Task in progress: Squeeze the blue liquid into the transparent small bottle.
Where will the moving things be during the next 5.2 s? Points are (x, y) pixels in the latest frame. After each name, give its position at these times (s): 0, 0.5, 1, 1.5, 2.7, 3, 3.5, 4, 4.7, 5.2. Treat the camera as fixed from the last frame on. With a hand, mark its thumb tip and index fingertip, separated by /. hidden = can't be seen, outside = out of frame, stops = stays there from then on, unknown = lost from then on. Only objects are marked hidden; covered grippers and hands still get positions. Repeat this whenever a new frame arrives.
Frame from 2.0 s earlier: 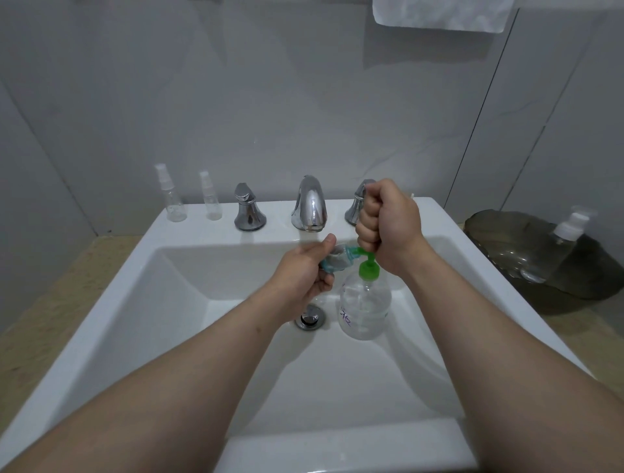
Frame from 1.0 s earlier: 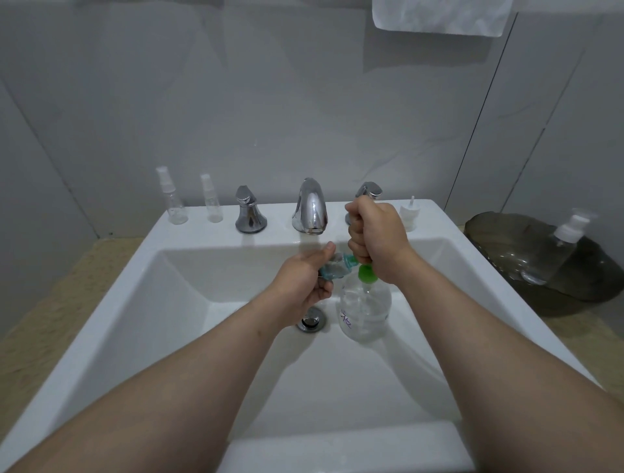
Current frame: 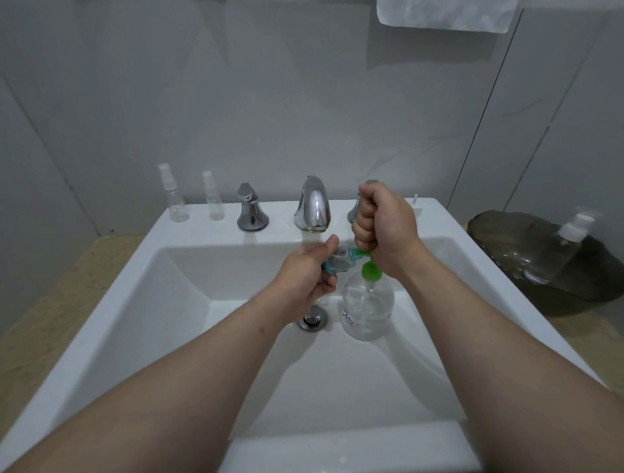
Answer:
right hand: (361, 193)/(382, 210) (360, 201)/(381, 219) (360, 202)/(383, 217) (373, 181)/(397, 203) (364, 191)/(389, 211) (369, 184)/(393, 207) (360, 201)/(382, 220) (358, 205)/(382, 220) (358, 193)/(383, 210) (363, 195)/(387, 214)

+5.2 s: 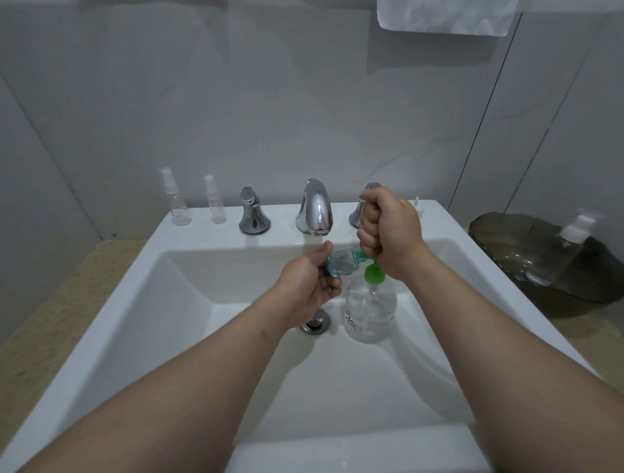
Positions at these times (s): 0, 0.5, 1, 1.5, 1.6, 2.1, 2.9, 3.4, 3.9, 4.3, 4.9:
right hand: (364, 198)/(389, 217) (364, 202)/(387, 219) (362, 208)/(385, 222) (363, 198)/(388, 215) (366, 196)/(391, 214) (362, 204)/(385, 219) (362, 209)/(384, 222) (359, 210)/(383, 221) (358, 202)/(385, 217) (358, 208)/(383, 219) (357, 210)/(379, 221)

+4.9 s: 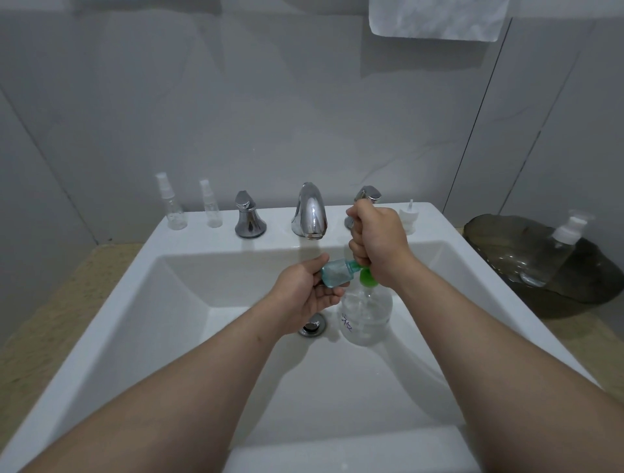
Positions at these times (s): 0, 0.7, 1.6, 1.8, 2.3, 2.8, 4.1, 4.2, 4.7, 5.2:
right hand: (352, 213)/(373, 224) (356, 208)/(379, 222) (354, 215)/(375, 224) (355, 211)/(379, 222) (357, 208)/(381, 220) (358, 213)/(380, 225) (360, 208)/(384, 221) (360, 210)/(384, 223) (359, 214)/(381, 226) (364, 202)/(390, 217)

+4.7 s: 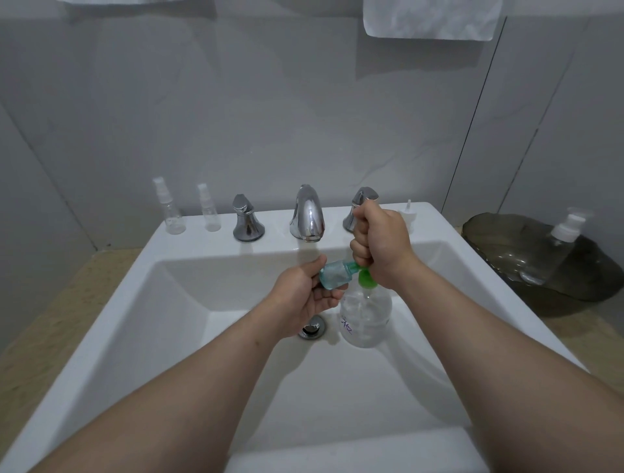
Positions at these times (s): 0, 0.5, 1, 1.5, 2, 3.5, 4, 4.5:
right hand: (357, 215)/(379, 227) (362, 203)/(387, 218) (361, 208)/(385, 223) (359, 212)/(383, 224) (356, 213)/(380, 225) (355, 216)/(377, 227) (357, 206)/(381, 220) (357, 212)/(380, 224)

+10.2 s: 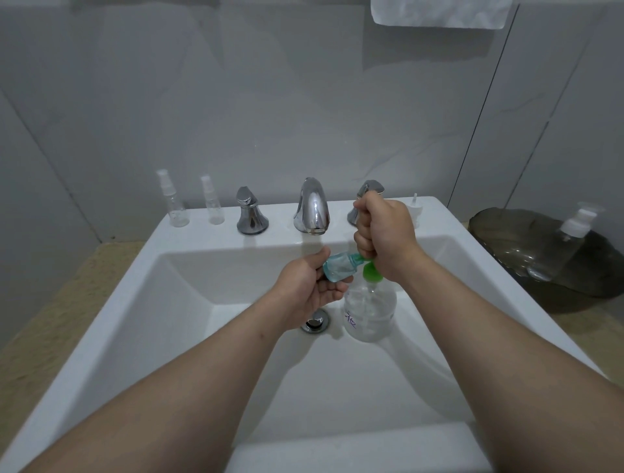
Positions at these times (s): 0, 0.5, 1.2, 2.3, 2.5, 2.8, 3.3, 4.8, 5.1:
right hand: (359, 207)/(383, 217) (360, 210)/(380, 219) (358, 201)/(383, 216) (357, 210)/(378, 220) (357, 206)/(383, 217) (360, 201)/(384, 216) (368, 186)/(396, 205) (362, 198)/(389, 212) (374, 182)/(401, 201)

